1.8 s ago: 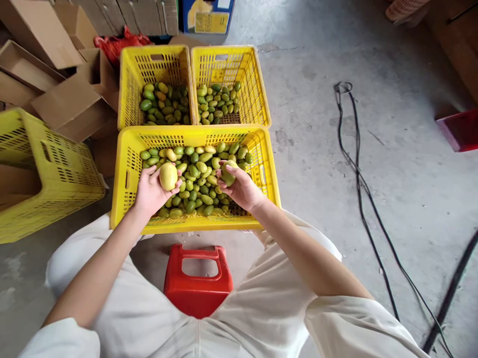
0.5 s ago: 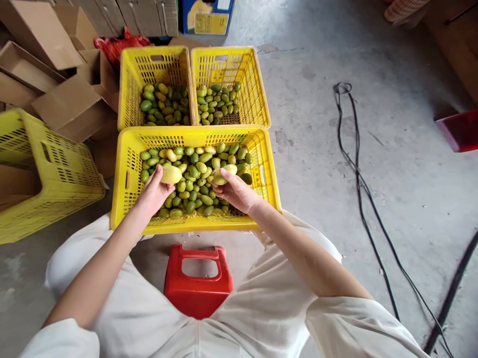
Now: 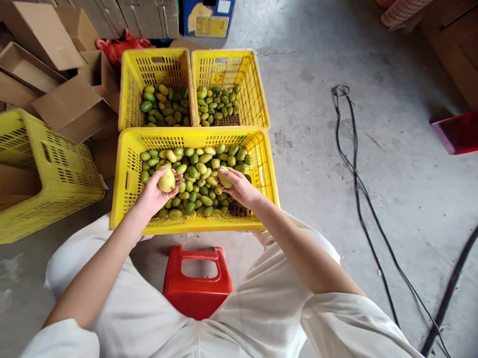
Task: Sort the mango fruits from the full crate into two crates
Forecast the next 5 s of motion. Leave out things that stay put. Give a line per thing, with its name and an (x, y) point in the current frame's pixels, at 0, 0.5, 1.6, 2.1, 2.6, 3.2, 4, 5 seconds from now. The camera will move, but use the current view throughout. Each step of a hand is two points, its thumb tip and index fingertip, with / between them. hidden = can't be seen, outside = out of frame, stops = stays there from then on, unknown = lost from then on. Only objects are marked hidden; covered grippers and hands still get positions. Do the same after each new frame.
yellow mango: (167, 181) (175, 175) (172, 178) (165, 181) (170, 173) (171, 180) (165, 175) (166, 177)
green mango: (225, 178) (221, 171) (227, 170) (231, 172) (229, 170) (228, 171) (228, 173) (233, 167)
left hand: (170, 164)/(170, 171) (175, 171)/(177, 168) (167, 167)/(177, 167) (177, 173)/(172, 174) (170, 170)/(169, 163) (175, 168)/(176, 167) (161, 161)/(170, 167) (166, 155)/(173, 164)
right hand: (216, 173)/(215, 170) (214, 174)/(220, 168) (224, 162)/(224, 162) (222, 162)/(224, 166) (234, 151)/(221, 160) (229, 155)/(224, 165) (228, 168)/(227, 161) (224, 161)/(233, 164)

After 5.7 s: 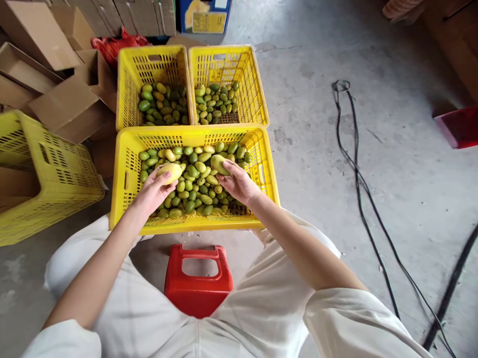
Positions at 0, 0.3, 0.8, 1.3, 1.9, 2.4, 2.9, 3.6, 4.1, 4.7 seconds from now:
green mango: (220, 164) (221, 168) (230, 173) (217, 182) (220, 175) (223, 170) (224, 167) (229, 166) (225, 162) (236, 161)
left hand: (174, 172)/(169, 168) (174, 173)/(169, 168) (177, 171)/(177, 171) (177, 172)/(170, 166) (165, 165)/(165, 166) (173, 166)/(172, 165) (173, 167)/(172, 162) (170, 163)/(171, 164) (177, 171)/(171, 168) (170, 163)/(169, 172)
right hand: (221, 162)/(223, 160) (223, 159)/(225, 159) (219, 163)/(230, 165) (209, 174)/(212, 179) (216, 161)/(218, 175) (218, 165)/(222, 164) (220, 164)/(227, 165) (224, 157)/(220, 157) (224, 156)/(225, 151) (238, 152)/(236, 145)

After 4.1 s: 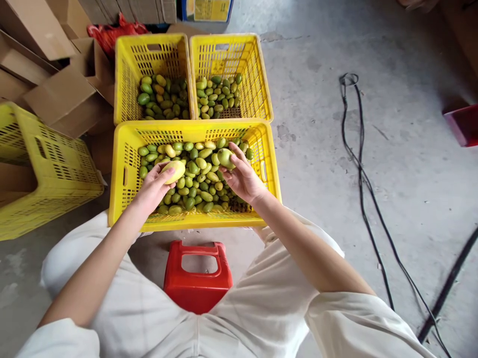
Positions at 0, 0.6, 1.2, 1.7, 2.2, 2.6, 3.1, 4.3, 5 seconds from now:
yellow mango: (173, 172) (165, 175) (174, 170) (165, 172) (172, 176) (174, 171) (163, 175) (170, 180) (166, 169)
green mango: (226, 158) (238, 158) (229, 153) (245, 162) (224, 163) (230, 158) (232, 161) (237, 169) (233, 166)
left hand: (177, 167)/(170, 164) (169, 160)/(168, 168) (171, 161)/(176, 165) (161, 155)/(163, 164) (164, 167)/(172, 163) (175, 165)/(169, 166) (165, 159)/(166, 166) (181, 170)/(180, 170) (167, 157)/(163, 167)
right hand: (225, 153)/(227, 147) (240, 149)/(238, 140) (233, 150)/(232, 150) (246, 146)/(249, 152) (223, 160)/(218, 151) (233, 148)/(229, 157) (221, 158)/(230, 162) (231, 156)/(235, 158) (226, 150)/(228, 160)

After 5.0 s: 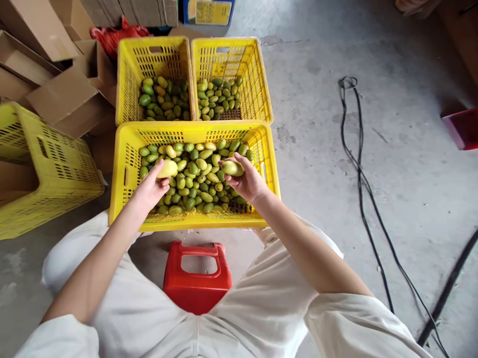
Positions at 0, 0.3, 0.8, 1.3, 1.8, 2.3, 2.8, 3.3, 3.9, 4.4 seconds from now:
yellow mango: (167, 169) (157, 173) (167, 174) (157, 168) (165, 166) (160, 167) (165, 173) (168, 169) stops
green mango: (233, 167) (231, 162) (232, 165) (238, 156) (246, 165) (231, 159) (237, 158) (234, 158) (237, 161) (232, 157)
left hand: (167, 158)/(164, 167) (152, 159)/(155, 164) (159, 160)/(167, 162) (157, 150)/(158, 164) (167, 156)/(167, 159) (155, 148)/(165, 156) (165, 155)/(170, 160) (168, 157)/(165, 161) (170, 165)/(173, 160) (172, 165)/(172, 163)
right hand: (227, 151)/(228, 161) (227, 153)/(233, 160) (234, 152)/(226, 151) (240, 139)/(234, 152) (238, 143)/(242, 152) (230, 158)/(230, 147) (236, 141)/(238, 155) (231, 153)/(231, 155) (235, 146)/(233, 154) (230, 155)/(227, 155)

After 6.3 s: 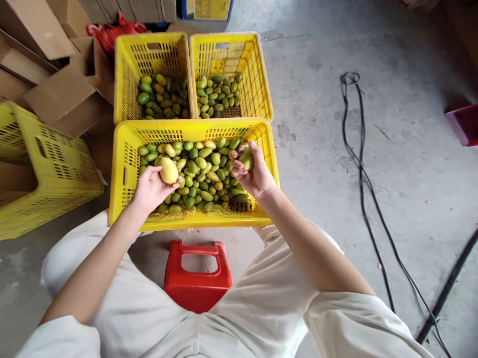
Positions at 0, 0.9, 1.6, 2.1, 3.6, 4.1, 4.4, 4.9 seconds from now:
yellow mango: (169, 170) (171, 176) (170, 173) (164, 180) (171, 179) (174, 172) (170, 174) (170, 175)
green mango: (246, 159) (236, 161) (227, 165) (238, 171) (232, 164) (231, 161) (233, 162) (228, 163)
left hand: (165, 164)/(172, 162) (171, 167)/(174, 165) (177, 167)/(174, 161) (180, 174)/(175, 166) (172, 166)/(177, 166) (179, 167)/(169, 167) (170, 159)/(170, 166) (181, 167)/(176, 164)
right hand: (247, 135)/(240, 149) (235, 146)/(228, 148) (230, 159)/(226, 153) (227, 153)/(232, 164) (229, 152)/(229, 155) (227, 148)/(230, 154) (227, 153)/(234, 156) (217, 157)/(224, 164)

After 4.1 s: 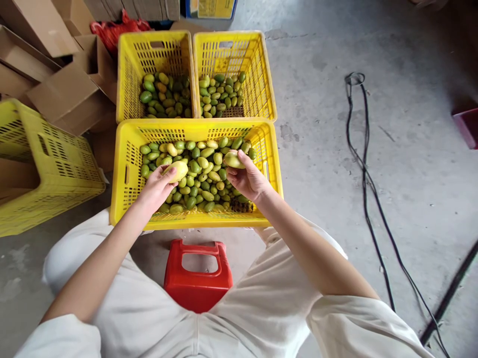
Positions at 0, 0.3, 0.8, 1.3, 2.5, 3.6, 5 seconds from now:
green mango: (234, 161) (236, 162) (231, 163) (229, 165) (225, 162) (235, 161) (229, 172)
left hand: (181, 166)/(171, 166) (172, 159)/(172, 165) (183, 166)/(178, 163) (167, 160)/(175, 160) (182, 170)/(172, 166) (167, 163)/(170, 161) (174, 164)/(177, 164)
right hand: (230, 148)/(232, 154) (230, 153)/(237, 156) (220, 157)/(227, 164) (229, 160)/(220, 156) (224, 156)/(229, 158) (232, 145)/(227, 153) (225, 164)/(226, 164)

